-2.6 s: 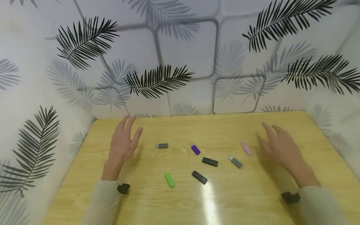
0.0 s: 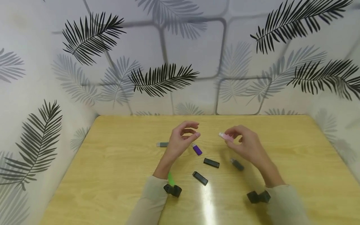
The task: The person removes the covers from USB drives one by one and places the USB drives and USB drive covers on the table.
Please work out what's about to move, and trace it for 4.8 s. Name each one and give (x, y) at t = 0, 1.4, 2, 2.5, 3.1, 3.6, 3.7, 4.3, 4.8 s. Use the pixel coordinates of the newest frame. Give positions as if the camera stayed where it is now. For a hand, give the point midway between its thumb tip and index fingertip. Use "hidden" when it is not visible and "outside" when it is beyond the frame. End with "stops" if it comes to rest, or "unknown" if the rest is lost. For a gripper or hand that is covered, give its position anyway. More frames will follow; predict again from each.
pink USB drive: (227, 137) (210, 140) (210, 141) (220, 137) (221, 135) (219, 133) (219, 131) (214, 126) (210, 125)
clear USB cap: (220, 134) (202, 139) (203, 140) (190, 137) (191, 134) (191, 131) (191, 130) (193, 126) (194, 124)
left hand: (198, 128) (202, 138) (203, 140) (191, 135) (192, 133) (192, 129) (193, 128) (194, 124) (195, 123)
right hand: (222, 136) (207, 140) (208, 141) (218, 137) (220, 135) (217, 132) (217, 131) (212, 126) (209, 124)

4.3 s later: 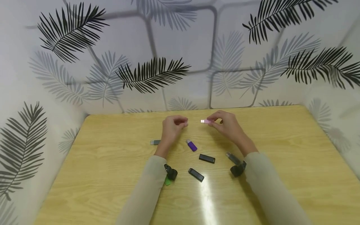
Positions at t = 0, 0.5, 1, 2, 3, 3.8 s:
left hand: (188, 121) (189, 119) (190, 119) (189, 119) (178, 125) (160, 141)
right hand: (206, 121) (203, 119) (201, 119) (202, 118) (201, 121) (193, 130)

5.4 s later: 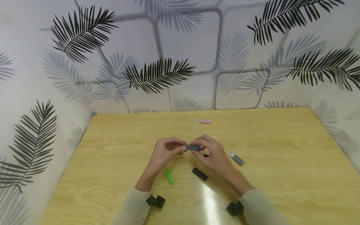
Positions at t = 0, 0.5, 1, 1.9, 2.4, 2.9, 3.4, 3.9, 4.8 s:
gray USB drive: (192, 148) (198, 149) (200, 150) (202, 150) (202, 152) (201, 152) (220, 143) (219, 139) (216, 127)
clear USB cap: (184, 148) (190, 148) (193, 150) (194, 150) (194, 152) (193, 152) (180, 142) (184, 140) (189, 126)
left hand: (186, 144) (192, 146) (195, 146) (195, 148) (195, 150) (194, 151) (180, 141) (185, 138) (190, 125)
right hand: (192, 146) (197, 147) (200, 148) (202, 149) (203, 150) (202, 150) (219, 142) (218, 138) (215, 127)

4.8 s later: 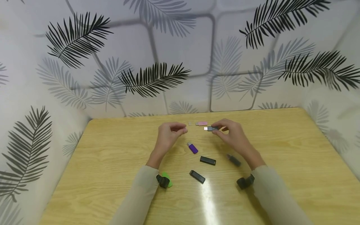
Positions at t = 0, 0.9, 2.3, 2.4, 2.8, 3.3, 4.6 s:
gray USB drive: (212, 129) (205, 128) stops
left hand: (187, 127) (190, 127) (190, 127) (190, 128) (189, 132) (190, 145) (192, 142)
right hand: (211, 129) (204, 128) (204, 126) (204, 126) (207, 127) (207, 132) (198, 144)

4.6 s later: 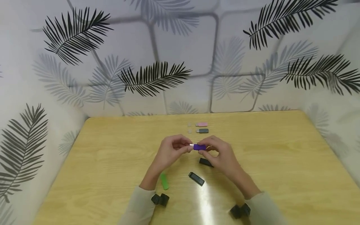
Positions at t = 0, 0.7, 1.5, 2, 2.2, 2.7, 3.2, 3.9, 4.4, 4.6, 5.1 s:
purple USB drive: (199, 148) (197, 149) (198, 153) (199, 151) (198, 151) (198, 151) (216, 144) (216, 141) (213, 138) (212, 137) (208, 136)
clear USB cap: (191, 146) (190, 148) (190, 152) (190, 151) (190, 151) (190, 150) (173, 144) (182, 146) (183, 141) (184, 139) (189, 138)
left hand: (192, 143) (191, 146) (191, 150) (190, 149) (190, 150) (190, 149) (174, 141) (182, 143) (184, 139) (186, 136) (191, 136)
right hand: (198, 146) (195, 148) (197, 151) (197, 151) (198, 151) (198, 150) (214, 142) (214, 140) (210, 137) (209, 136) (206, 135)

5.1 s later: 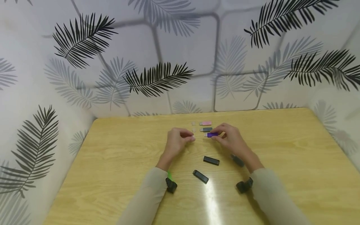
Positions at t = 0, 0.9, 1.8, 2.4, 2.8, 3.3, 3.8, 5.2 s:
green USB drive: (169, 175) (169, 175) (169, 175) (169, 175) (169, 175) (169, 175) (169, 175) (183, 170)
left hand: (194, 135) (195, 134) (194, 134) (195, 135) (192, 139) (186, 148) (177, 159) (183, 166)
right hand: (210, 134) (207, 134) (207, 134) (211, 132) (211, 134) (207, 139) (204, 142) (192, 152)

